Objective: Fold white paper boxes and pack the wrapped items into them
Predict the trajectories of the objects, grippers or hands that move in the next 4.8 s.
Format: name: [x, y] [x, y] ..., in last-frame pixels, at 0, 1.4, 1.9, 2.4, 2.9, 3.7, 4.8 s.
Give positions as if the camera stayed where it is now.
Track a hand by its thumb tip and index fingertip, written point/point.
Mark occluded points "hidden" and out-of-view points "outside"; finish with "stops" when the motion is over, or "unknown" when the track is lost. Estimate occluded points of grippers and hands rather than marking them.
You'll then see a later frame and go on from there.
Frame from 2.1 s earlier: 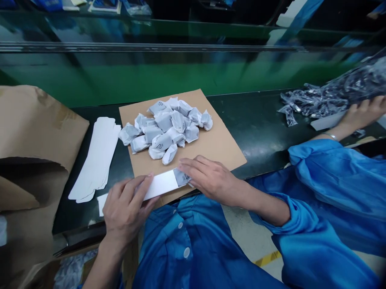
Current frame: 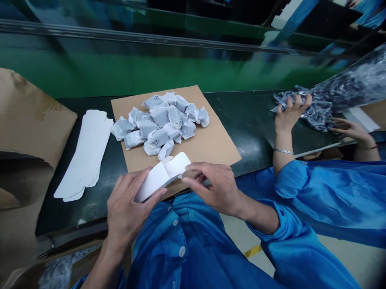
white paper box: [158, 178] [151, 193] [194, 158] [340, 113] stops
white paper box: hidden hidden hidden [87, 140] [164, 192] [190, 176] [154, 185]
left hand: [163, 187]/[151, 168] [155, 194]/[152, 179] [176, 179]/[162, 156] [86, 161]/[64, 152] [130, 197]/[108, 165] [147, 188]/[154, 182] [166, 181]/[151, 159]
right hand: [184, 180]/[184, 175] [182, 189]/[188, 190] [213, 157]/[213, 157] [221, 111]/[217, 107] [170, 191]/[171, 191] [178, 185]/[167, 171] [161, 187]/[151, 171]

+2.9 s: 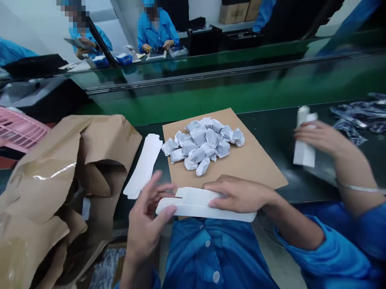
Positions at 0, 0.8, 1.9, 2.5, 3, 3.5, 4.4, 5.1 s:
white paper box: [204, 205] [226, 194] [196, 196] [198, 207] [196, 206] [200, 211] [184, 189] [185, 190]
small wrapped item: [238, 137] [238, 137] [238, 137] [238, 137] [238, 137] [238, 137] [247, 144] [236, 167]
left hand: [179, 203]/[164, 176] [188, 199]/[193, 195] [205, 195]/[193, 175] [205, 199]/[196, 184] [205, 198]/[184, 169] [207, 199]/[193, 176] [179, 191]/[167, 169] [187, 199]/[187, 182]
right hand: [208, 205]/[209, 205] [214, 201]/[205, 186] [203, 198]/[194, 184] [198, 188]/[200, 181] [201, 196]/[195, 193] [200, 203]/[194, 191] [244, 147]/[239, 140] [238, 177]/[236, 160]

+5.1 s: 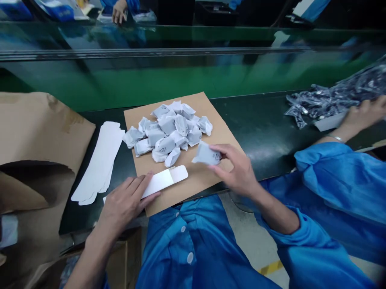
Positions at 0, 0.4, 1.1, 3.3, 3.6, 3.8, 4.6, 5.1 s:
white paper box: [154, 184] [162, 200] [162, 198] hidden hidden hidden [353, 125] [353, 125]
white paper box: hidden hidden hidden [60, 273] [143, 220] [167, 200] [156, 183] [164, 202]
small wrapped item: [207, 155] [191, 189] [186, 186] hidden hidden hidden hidden hidden
left hand: [156, 192]/[155, 175] [166, 206]/[166, 186] [161, 211]/[160, 187] [88, 246]/[101, 221] [112, 236]/[129, 207] [133, 207]/[142, 196] [175, 175]/[145, 156] [177, 197]/[170, 183]
right hand: [208, 165]/[206, 148] [198, 192]/[182, 186] [193, 189]/[187, 185] outside [146, 215]/[122, 202] [178, 207]/[162, 187] [168, 212]/[166, 179] [192, 168]/[181, 163]

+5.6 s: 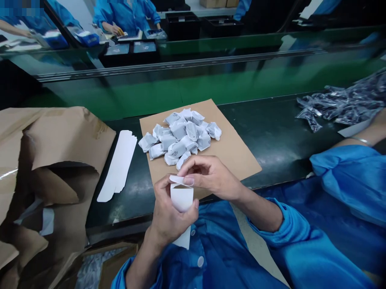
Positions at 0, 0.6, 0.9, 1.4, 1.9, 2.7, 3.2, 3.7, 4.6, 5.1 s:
white paper box: [182, 206] [183, 204] [185, 201] [196, 210] [158, 188] [169, 178] [177, 187] [170, 190] [182, 180] [364, 136]
white paper box: [118, 165] [118, 165] [118, 165] [118, 165] [118, 165] [118, 165] [118, 165] [118, 165] [118, 165] [122, 155]
small wrapped item: [213, 130] [213, 130] [213, 130] [213, 130] [214, 129] [228, 150] [199, 186] [195, 181] hidden hidden
left hand: [192, 196]/[176, 176] [192, 196]/[179, 167] [192, 197]/[180, 172] [192, 195]/[179, 170] [145, 172]/[132, 164] [168, 192]/[169, 176] [171, 199]/[174, 184] [173, 198]/[167, 185] [194, 187]/[184, 172] [123, 168]/[111, 162]
right hand: [181, 183]/[179, 178] [187, 183]/[183, 183] [183, 194]/[180, 187] [182, 192]/[178, 187] [210, 140]/[208, 125] [234, 152]/[222, 144] [205, 192]/[195, 179] [202, 187]/[194, 180] [198, 175]/[198, 166] unknown

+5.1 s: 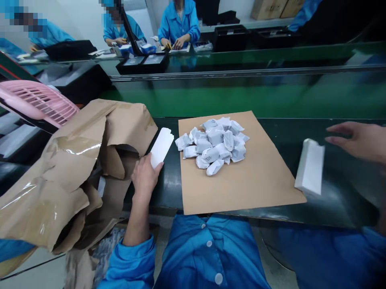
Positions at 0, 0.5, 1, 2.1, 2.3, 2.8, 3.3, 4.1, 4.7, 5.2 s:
white paper box: [161, 149] [186, 173] [218, 198] [216, 177] [202, 183] [214, 210] [219, 213] stops
left hand: [160, 161]/[152, 153] [191, 193]/[162, 167] [190, 191]/[190, 188] [212, 218]/[180, 179] [222, 191]/[186, 164] [224, 207]/[218, 188] [223, 207]/[212, 181] [221, 204]/[204, 186] [220, 209]/[207, 181] [216, 201]/[198, 177]

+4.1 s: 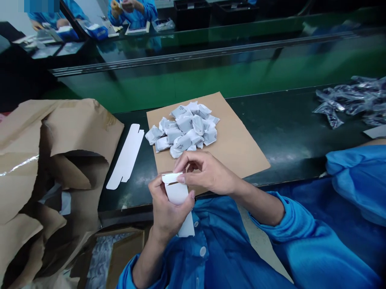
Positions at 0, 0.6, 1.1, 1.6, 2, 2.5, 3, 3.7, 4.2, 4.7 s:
white paper box: [179, 201] [182, 203] [184, 200] [182, 175] [177, 172] [173, 170] [175, 179] [179, 182] [175, 179] [182, 180]
small wrapped item: [210, 136] [210, 136] [210, 136] [210, 136] [206, 128] [221, 160] [209, 165] [203, 171] [198, 165] [200, 170]
left hand: [192, 189]/[169, 176] [191, 194]/[173, 170] [187, 187]/[166, 167] [182, 184]/[182, 165] [178, 179]/[176, 163] [171, 179]/[164, 164] [174, 182]/[172, 169] [181, 188]/[178, 170] [176, 180]/[176, 164] [186, 184]/[180, 165]
right hand: [176, 181]/[177, 176] [179, 194]/[171, 188] [184, 201]/[178, 179] [200, 163]/[198, 159] [195, 128]/[198, 121] [225, 165]/[218, 156] [221, 171]/[217, 157] [207, 174]/[206, 164] [204, 176]/[194, 155] [207, 175]/[195, 161]

